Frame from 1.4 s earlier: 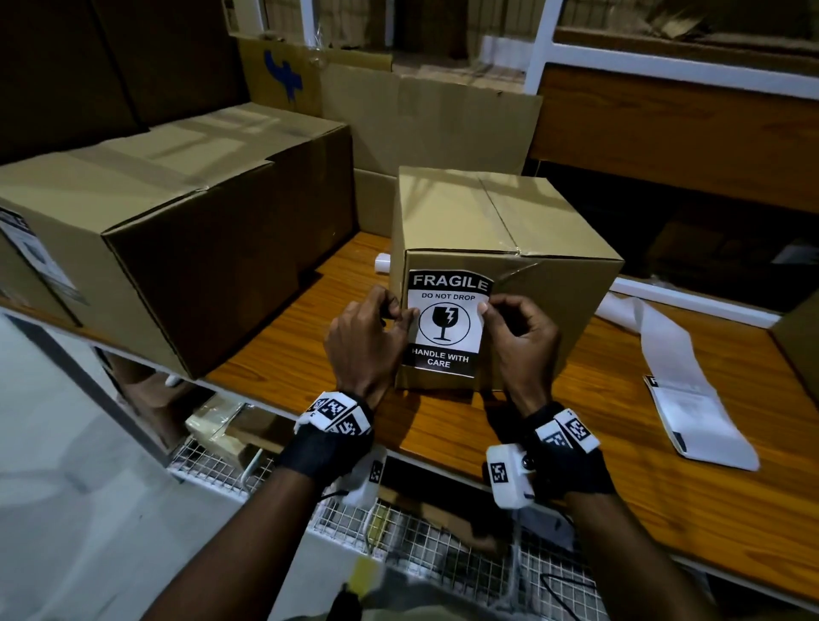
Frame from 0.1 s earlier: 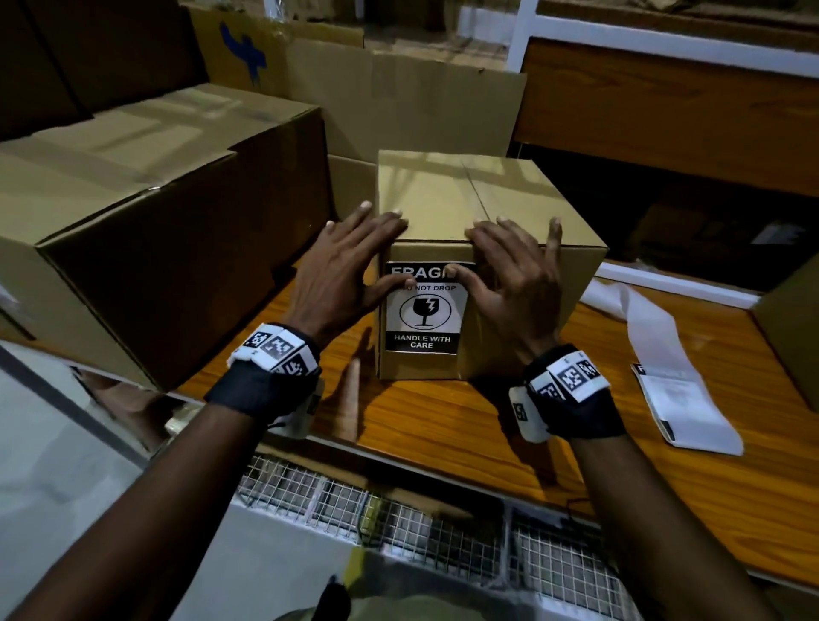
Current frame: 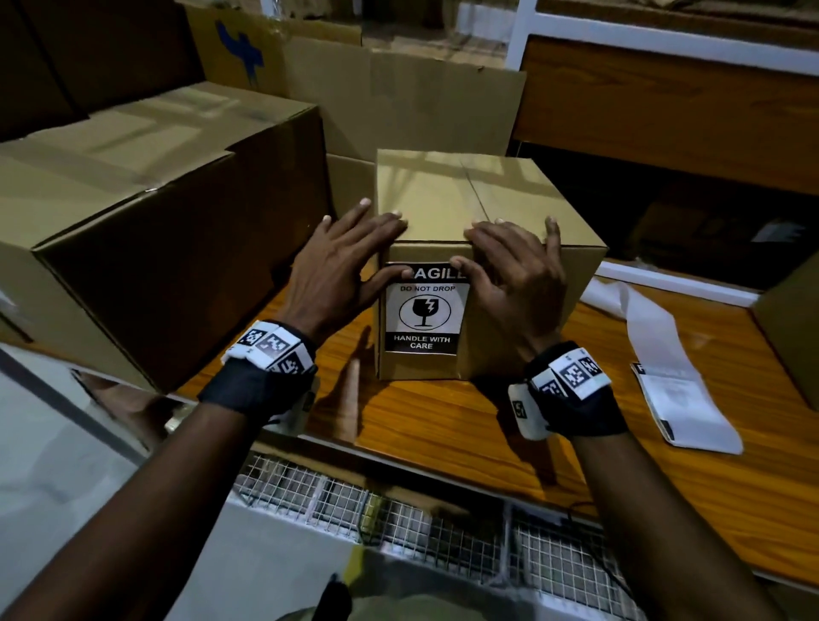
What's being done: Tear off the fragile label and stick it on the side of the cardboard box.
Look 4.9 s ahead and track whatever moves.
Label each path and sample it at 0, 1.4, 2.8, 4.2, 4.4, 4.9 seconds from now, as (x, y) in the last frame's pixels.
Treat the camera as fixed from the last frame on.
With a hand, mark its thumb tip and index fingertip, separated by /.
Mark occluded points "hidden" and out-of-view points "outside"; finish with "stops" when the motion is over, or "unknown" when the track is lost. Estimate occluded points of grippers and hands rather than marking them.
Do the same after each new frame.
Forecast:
small taped cardboard box: (476, 262) (476, 262) (476, 262) (473, 235) (464, 174) outside
black and white fragile label: (425, 309) (424, 293) (414, 277) (416, 267) (392, 222) outside
left hand: (409, 267)/(401, 219) (408, 318)/(371, 218) (382, 306)/(389, 205) (407, 234)/(388, 179) (377, 177)/(352, 108) outside
right hand: (458, 256)/(474, 231) (454, 303)/(501, 239) (424, 311)/(474, 241) (521, 229)/(545, 188) (529, 179)/(556, 126) outside

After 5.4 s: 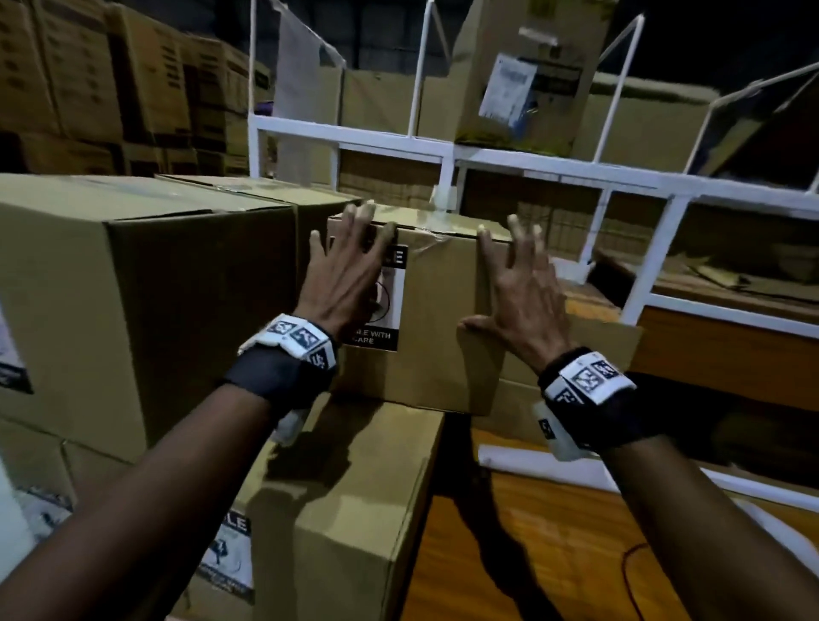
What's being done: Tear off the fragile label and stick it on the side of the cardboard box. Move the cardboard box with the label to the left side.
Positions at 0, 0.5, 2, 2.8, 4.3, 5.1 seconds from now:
small taped cardboard box: (422, 307) (393, 288) hidden hidden (745, 428) hidden
black and white fragile label: (381, 298) (356, 272) hidden hidden (752, 430) hidden
small taped cardboard box: hidden hidden outside outside outside (796, 561)
strip of fragile labels on white backing paper: (774, 528) (774, 528) (774, 528) (774, 528) (774, 528) outside
left hand: (367, 298)/(384, 220) (344, 271)/(364, 212) outside outside outside/(799, 567) outside
right hand: (464, 324)/(487, 229) (429, 311)/(442, 222) outside outside outside outside

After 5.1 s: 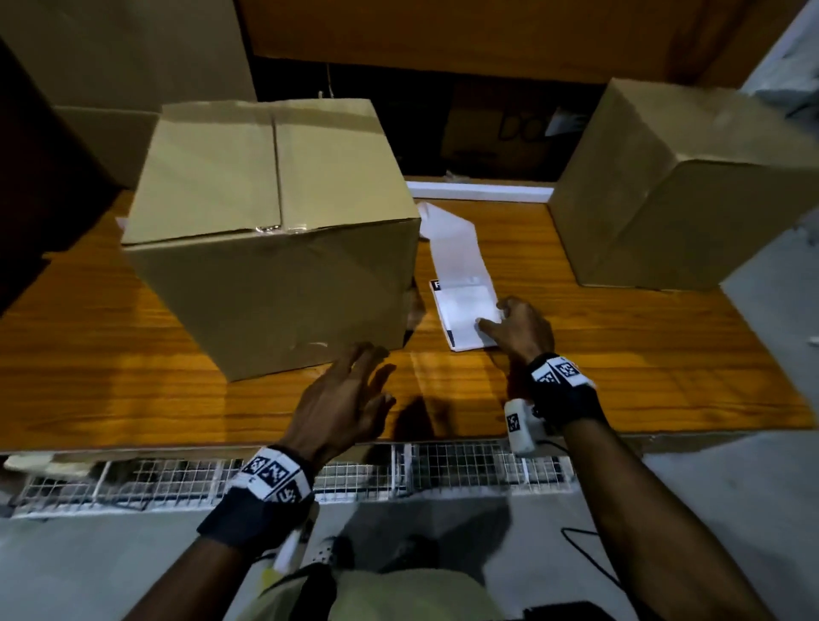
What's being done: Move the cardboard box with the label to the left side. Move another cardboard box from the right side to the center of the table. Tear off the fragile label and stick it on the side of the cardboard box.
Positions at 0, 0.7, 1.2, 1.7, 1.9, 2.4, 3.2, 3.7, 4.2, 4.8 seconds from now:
strip of fragile labels on white backing paper: (462, 288) (508, 270) (526, 323) (531, 310) (528, 313) (525, 311) (513, 307) (506, 289) (505, 308) (530, 298)
black and white fragile label: hidden hidden (541, 356) (537, 327) (532, 326) (534, 331) (530, 335) (532, 334) (572, 363) (591, 345)
left hand: (389, 392)/(386, 353) (475, 347)/(449, 300) (502, 310)/(494, 305) (510, 302)/(509, 305) (505, 299)/(506, 301) (510, 275)/(510, 284) (507, 282)/(508, 286) (488, 284)/(480, 287) (485, 271)/(475, 277) (535, 304)/(518, 274)
right hand: (474, 318)/(497, 307) (530, 282)/(530, 284) (539, 274)/(539, 267) (570, 275)/(570, 267) (567, 289)/(573, 271) (548, 292)/(570, 251) (543, 308)/(541, 303) (570, 353)/(558, 342) (620, 394)/(610, 376) (624, 373)/(613, 360)

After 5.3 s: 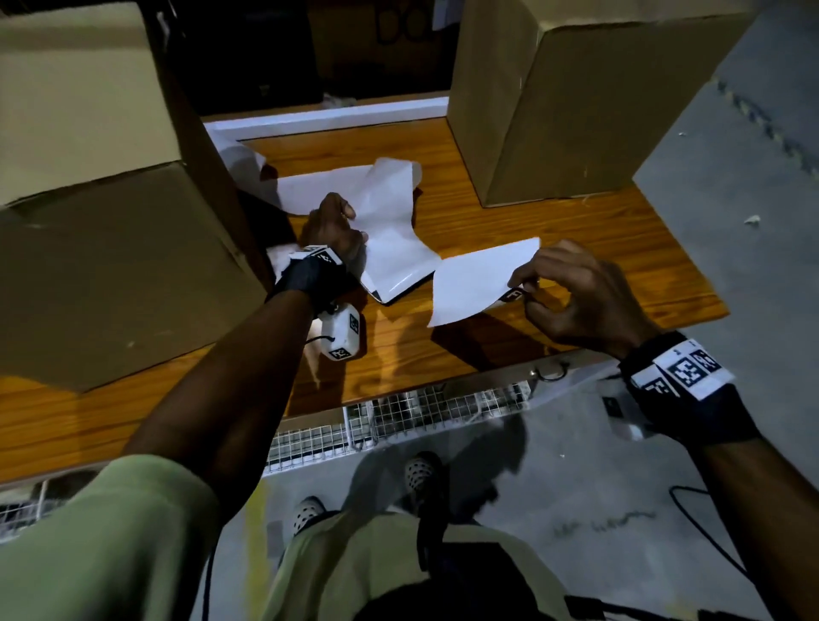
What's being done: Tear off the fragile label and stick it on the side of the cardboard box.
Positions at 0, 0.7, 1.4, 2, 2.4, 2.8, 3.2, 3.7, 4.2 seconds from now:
black and white fragile label: (480, 279) (449, 245) (244, 267) outside outside outside outside outside outside
left hand: (365, 235)/(348, 218) (435, 226)/(432, 224) (177, 285)/(176, 278) outside outside outside outside outside outside
right hand: (534, 296)/(515, 284) (481, 200)/(459, 137) (300, 236)/(293, 226) (12, 367)/(16, 335) (27, 321)/(40, 305) (36, 306)/(37, 294) (45, 302)/(45, 286) (39, 300)/(36, 286) (25, 292)/(25, 281)

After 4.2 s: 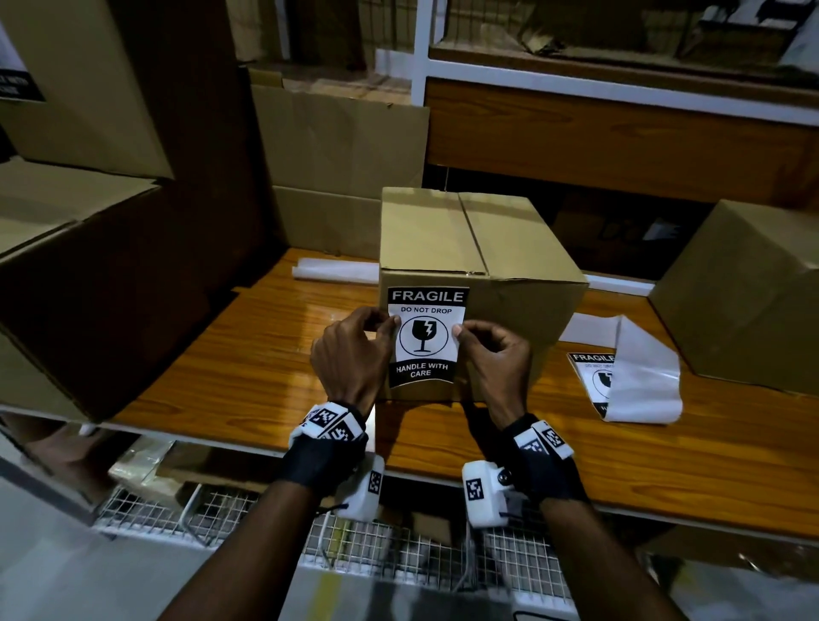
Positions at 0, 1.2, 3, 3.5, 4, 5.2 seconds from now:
small taped cardboard box: (472, 284) (472, 284) (472, 284) (472, 284) (472, 284) (454, 274)
black and white fragile label: (425, 335) (412, 319) hidden (415, 296) (417, 295) (411, 299)
left hand: (397, 316)/(387, 319) (389, 274)/(378, 240) unknown
right hand: (461, 330)/(465, 324) (444, 318)/(451, 313) unknown

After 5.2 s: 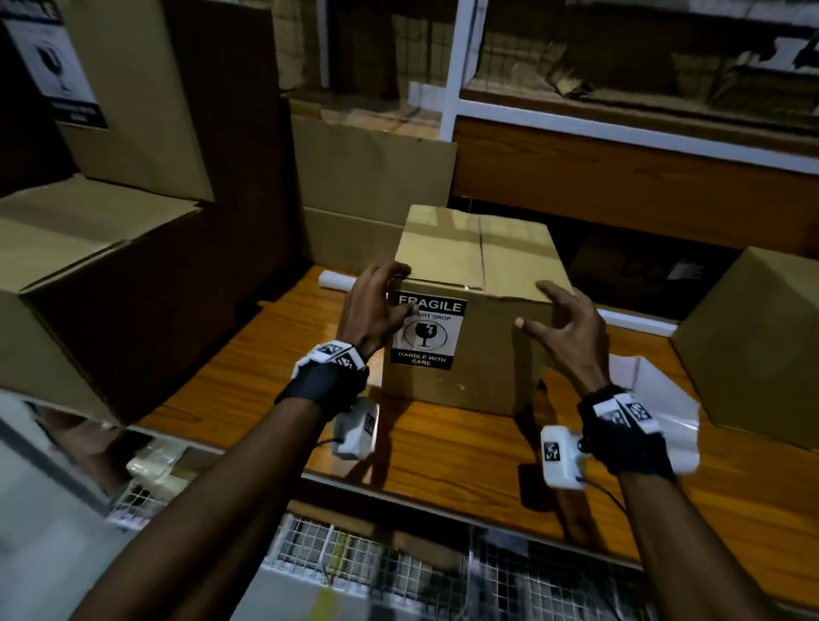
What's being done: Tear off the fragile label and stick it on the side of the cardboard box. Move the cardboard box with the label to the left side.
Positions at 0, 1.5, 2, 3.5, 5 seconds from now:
small taped cardboard box: (471, 310) outside outside hidden hidden
black and white fragile label: (427, 332) outside outside hidden hidden
small taped cardboard box: (758, 346) (758, 346) (758, 346) (758, 346) (631, 293)
left hand: (416, 310)/(408, 272) outside outside (797, 433)/(790, 386) (760, 361)/(732, 293)
right hand: (517, 322)/(540, 282) outside outside outside outside

